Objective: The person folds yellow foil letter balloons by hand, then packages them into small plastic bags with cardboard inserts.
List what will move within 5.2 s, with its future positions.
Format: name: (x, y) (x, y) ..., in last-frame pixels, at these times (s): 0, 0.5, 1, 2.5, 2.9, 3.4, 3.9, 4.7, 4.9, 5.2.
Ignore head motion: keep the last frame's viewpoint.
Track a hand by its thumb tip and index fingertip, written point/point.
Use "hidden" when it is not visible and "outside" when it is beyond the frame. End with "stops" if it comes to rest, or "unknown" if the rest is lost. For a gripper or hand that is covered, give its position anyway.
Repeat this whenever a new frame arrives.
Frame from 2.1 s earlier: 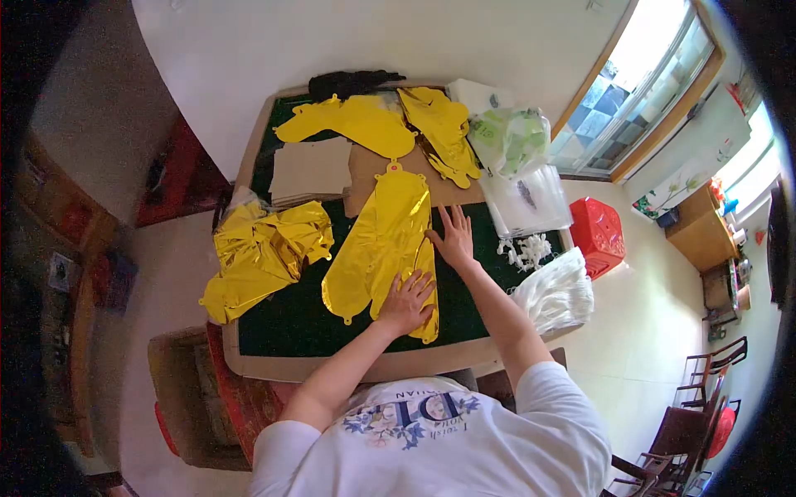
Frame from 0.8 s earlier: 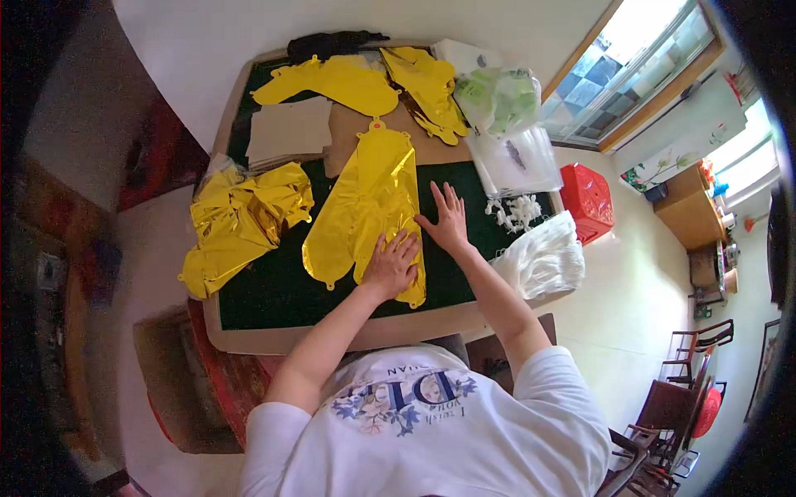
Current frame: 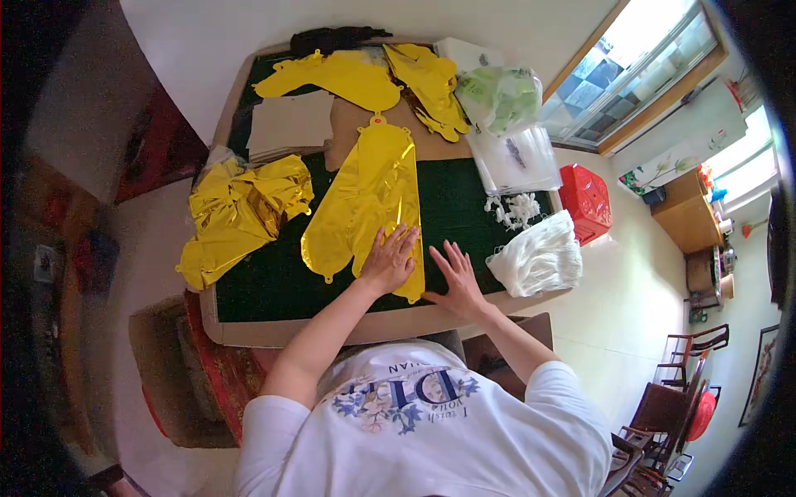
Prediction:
right hand: (426, 295)/(433, 248) (412, 208)/(405, 195) (403, 214)/(400, 205) (398, 219)/(398, 207) (397, 220)/(397, 208) (402, 219)/(397, 207) (399, 219)/(397, 207) (402, 217)/(400, 200) (402, 217)/(398, 202) (401, 217)/(395, 207)

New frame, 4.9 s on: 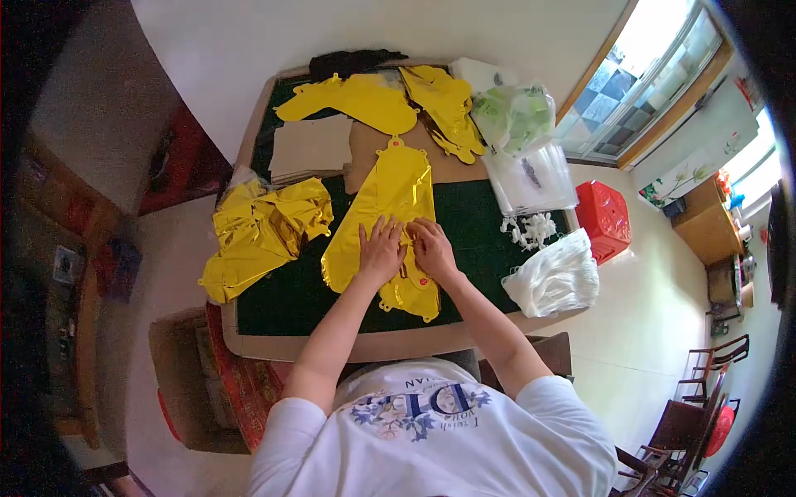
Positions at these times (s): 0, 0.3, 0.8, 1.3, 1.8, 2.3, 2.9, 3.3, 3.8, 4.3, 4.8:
yellow foil letter balloon: (389, 225) (390, 224) (390, 225) (399, 225) (396, 225) (403, 223) stops
left hand: (404, 247)/(399, 223) (405, 250)/(398, 225) (366, 253)/(343, 224) (389, 252)/(386, 253) (363, 195)/(346, 195) (381, 185)/(377, 201) (374, 189)/(363, 186) (391, 177)/(386, 185) (385, 238)/(384, 219) (401, 246)/(396, 224) (404, 248)/(398, 224)

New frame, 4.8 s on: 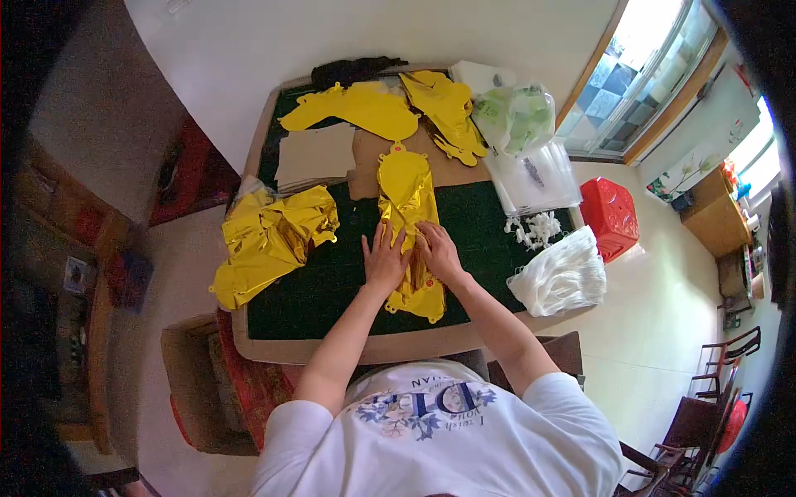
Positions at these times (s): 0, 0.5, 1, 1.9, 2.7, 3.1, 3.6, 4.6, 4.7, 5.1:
right hand: (421, 235)/(421, 225) (424, 232)/(421, 224) (420, 243)/(419, 229) (422, 249)/(414, 236) stops

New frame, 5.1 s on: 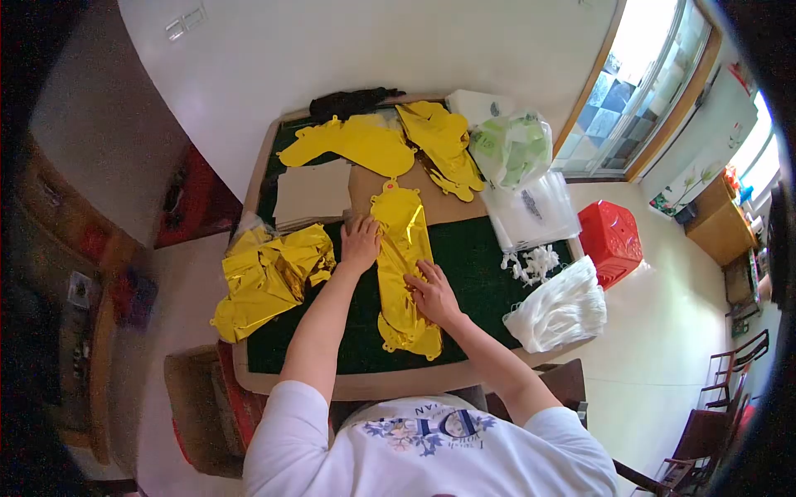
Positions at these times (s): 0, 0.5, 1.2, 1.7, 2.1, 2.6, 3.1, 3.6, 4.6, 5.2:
left hand: (378, 237)/(375, 223) (381, 265)/(380, 251) (378, 240)/(377, 224) (380, 235)/(377, 219) (380, 234)/(374, 217) (383, 232)/(371, 211) (379, 248)/(363, 222) (378, 262)/(380, 249) (381, 286)/(381, 272) (379, 231)/(376, 214)

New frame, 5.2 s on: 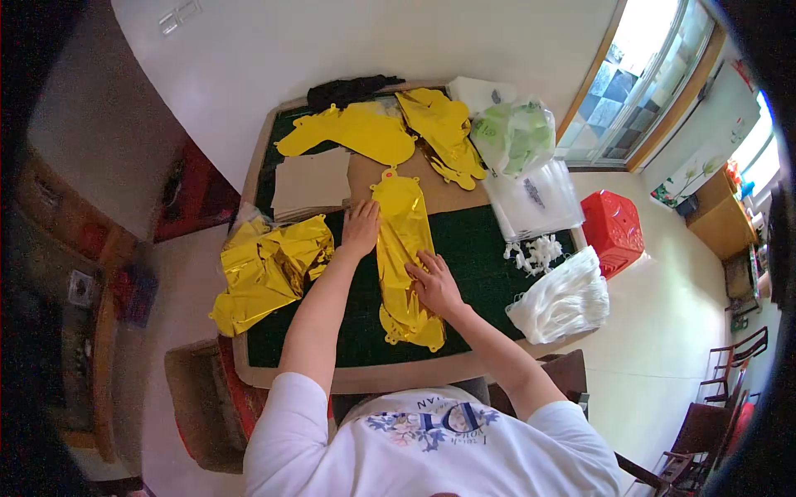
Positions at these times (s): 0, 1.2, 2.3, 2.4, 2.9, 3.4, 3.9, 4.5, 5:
left hand: (380, 220)/(377, 203) (370, 310)/(372, 303) (395, 317)/(388, 316) (387, 316)/(381, 312) (378, 320)/(388, 303) (387, 320)/(394, 312) (389, 329)/(393, 316) (401, 338)/(405, 328) (401, 336)/(403, 314)

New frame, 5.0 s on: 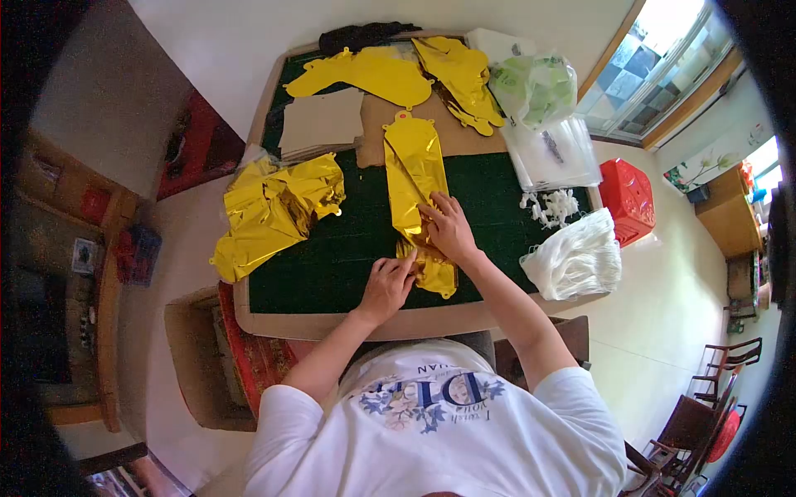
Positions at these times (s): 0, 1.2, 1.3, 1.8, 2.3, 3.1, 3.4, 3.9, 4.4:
left hand: (412, 280)/(415, 255) (408, 274)/(412, 237) (407, 269)/(414, 238) (409, 255)/(413, 245) (409, 272)/(414, 263) (415, 284)/(423, 271) (411, 280)/(420, 268) (399, 240)/(410, 229) (403, 248)/(415, 239)

